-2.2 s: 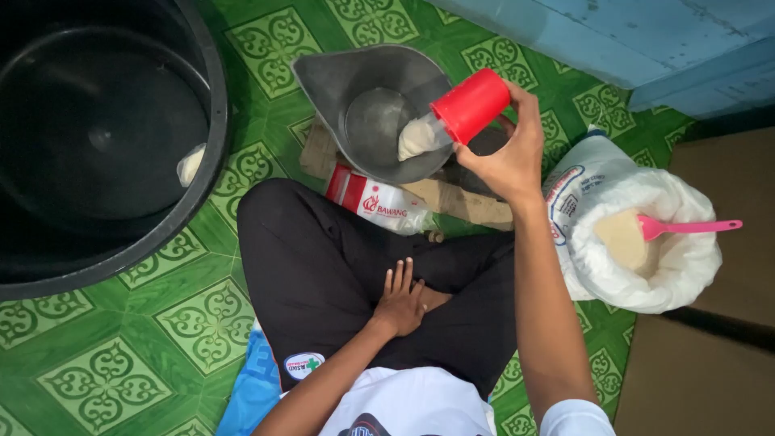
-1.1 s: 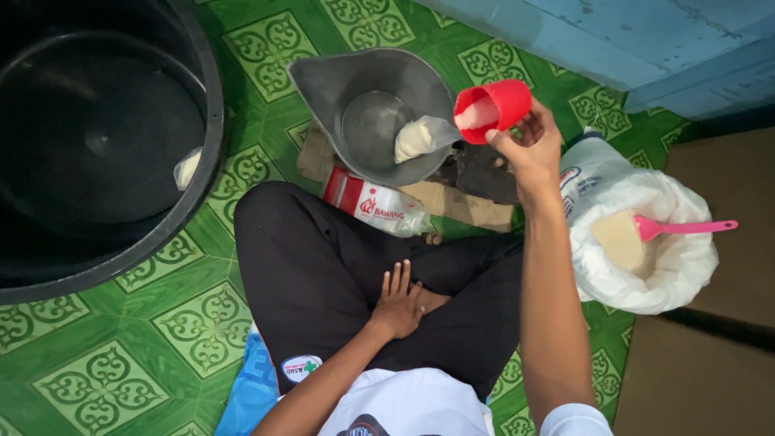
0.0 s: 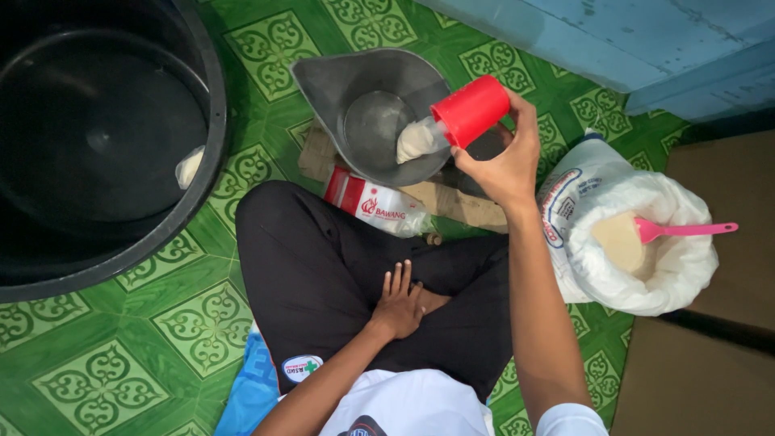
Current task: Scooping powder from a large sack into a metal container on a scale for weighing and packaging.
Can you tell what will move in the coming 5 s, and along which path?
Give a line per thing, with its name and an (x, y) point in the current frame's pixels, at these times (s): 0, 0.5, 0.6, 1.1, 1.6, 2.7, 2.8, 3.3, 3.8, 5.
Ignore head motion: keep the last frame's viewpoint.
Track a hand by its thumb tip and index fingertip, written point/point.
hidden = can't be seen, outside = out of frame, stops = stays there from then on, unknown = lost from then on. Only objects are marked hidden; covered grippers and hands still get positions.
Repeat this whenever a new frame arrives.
red plastic cup: (471, 110) (471, 111) (470, 111) (473, 111) (492, 112) (468, 113) (468, 113) (465, 114) (493, 114) (465, 108)
right hand: (447, 151)/(501, 91) (447, 151)/(500, 92) (448, 152)/(500, 91) (453, 148)/(503, 93) (479, 139)/(520, 100) (447, 153)/(499, 93) (446, 154)/(499, 94) (444, 154)/(496, 94) (492, 137)/(524, 102) (453, 151)/(491, 79)

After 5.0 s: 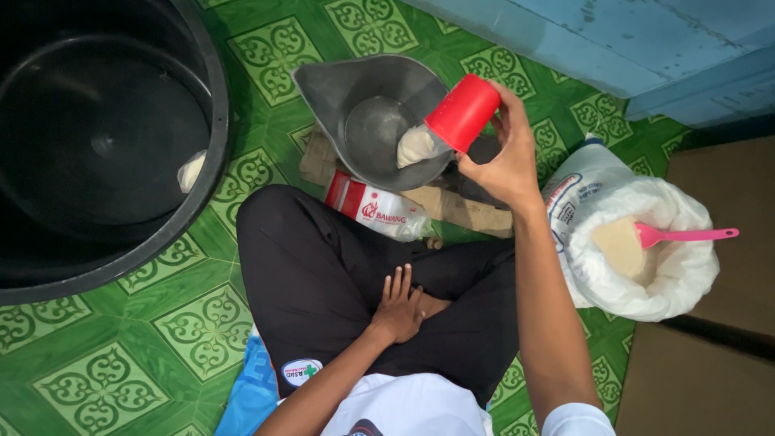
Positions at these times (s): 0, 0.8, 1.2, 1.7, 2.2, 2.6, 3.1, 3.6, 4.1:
red plastic cup: (464, 113) (469, 110) (504, 124) (522, 196) (684, 240) (621, 242) (617, 247) stops
left hand: (424, 311)/(419, 288) (422, 310)/(421, 286) (422, 311)/(421, 286) (418, 313)/(418, 287) (406, 314)/(404, 285) (411, 313)/(404, 286) (418, 300)/(409, 284) (460, 208)/(456, 188) (417, 166)/(428, 140)
right hand: (452, 155)/(490, 84) (463, 144)/(497, 84) (525, 143)/(514, 113) (552, 207)/(532, 182) (686, 245)/(709, 242) (606, 234)/(643, 243) (620, 235)/(654, 227) (499, 154)/(509, 136) (424, 140)/(427, 126)

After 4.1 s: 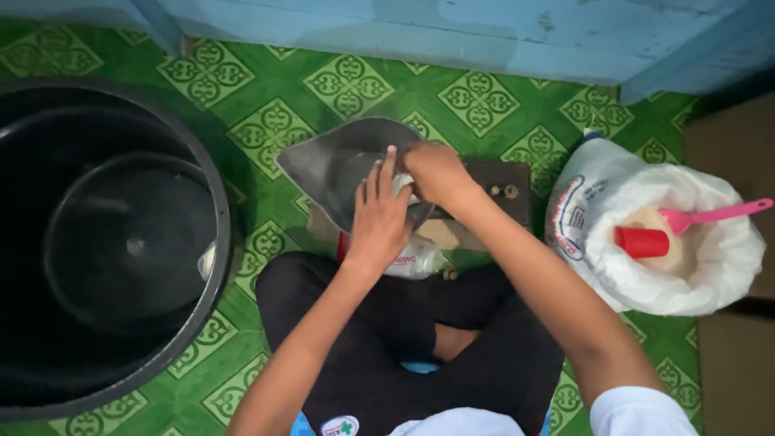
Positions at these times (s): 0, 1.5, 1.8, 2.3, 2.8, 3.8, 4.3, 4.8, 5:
left hand: (404, 218)/(407, 192) (407, 212)/(408, 187) (405, 217)/(404, 188) (412, 217)/(409, 179) (403, 213)/(403, 188) (413, 208)/(413, 181) (456, 277)/(472, 250) (452, 350)/(437, 318) (463, 347)/(441, 316)
right hand: (409, 187)/(410, 174) (438, 188)/(440, 173) (431, 204)/(424, 191) (436, 193)/(428, 179) (419, 173)/(417, 166) (428, 172)/(432, 152) (538, 234)/(540, 203) (661, 228)/(692, 223) (643, 228)/(663, 231)

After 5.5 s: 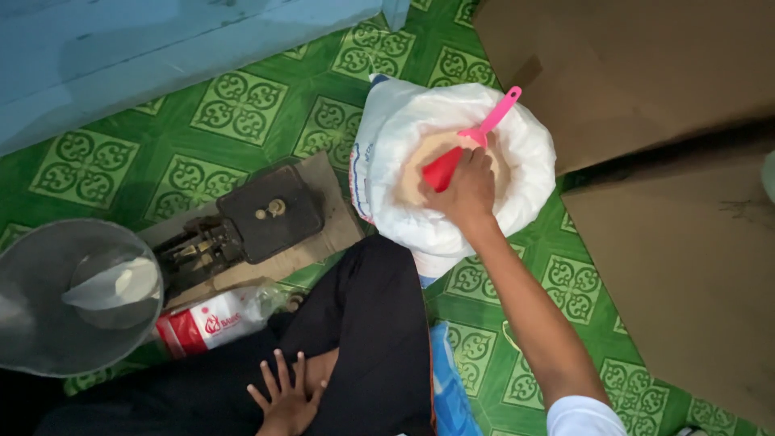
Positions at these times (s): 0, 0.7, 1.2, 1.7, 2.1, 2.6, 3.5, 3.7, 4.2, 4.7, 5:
red plastic cup: (443, 168) (458, 161) (471, 161) (465, 164) (442, 172) (283, 208) (157, 233) (163, 231) (165, 234) (127, 239) (136, 236)
small clear plastic bag of powder: (124, 283) (124, 283) (124, 283) (124, 283) (124, 283) (124, 283) (143, 282) (166, 263) (151, 275) (97, 305) (126, 291)
left hand: (328, 376)/(299, 356) (327, 376)/(301, 357) (328, 378)/(300, 357) (330, 378)/(301, 358) (327, 377)/(300, 356) (317, 379)/(301, 354) (135, 271)/(122, 247) (149, 244)/(149, 242) (137, 256)/(121, 244) (81, 297)/(63, 276) (109, 274)/(106, 269)
right hand: (419, 183)/(466, 157) (445, 173)/(460, 159) (459, 179)/(493, 148) (484, 166)/(478, 166) (459, 171)/(455, 174) (277, 215)/(279, 194) (108, 262)/(155, 218) (112, 263)/(164, 221) (117, 270)/(161, 218) (95, 288)/(114, 216) (105, 280)/(126, 212)

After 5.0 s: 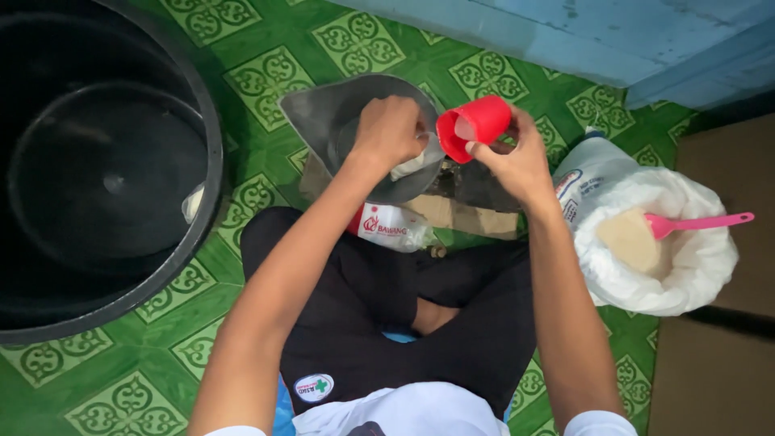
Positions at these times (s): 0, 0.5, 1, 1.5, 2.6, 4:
red plastic cup: (473, 127) (462, 122) (454, 123) (454, 122) (453, 122) (447, 125)
left hand: (424, 138)/(419, 133) (417, 126)/(416, 129) (411, 167)/(407, 150) (404, 287)/(401, 282) (397, 291)/(396, 287) (395, 291)/(394, 289)
right hand: (468, 144)/(501, 109) (451, 148)/(488, 101) (439, 155)/(483, 100) (435, 155)/(482, 100) (434, 159)/(482, 101) (430, 162)/(474, 102)

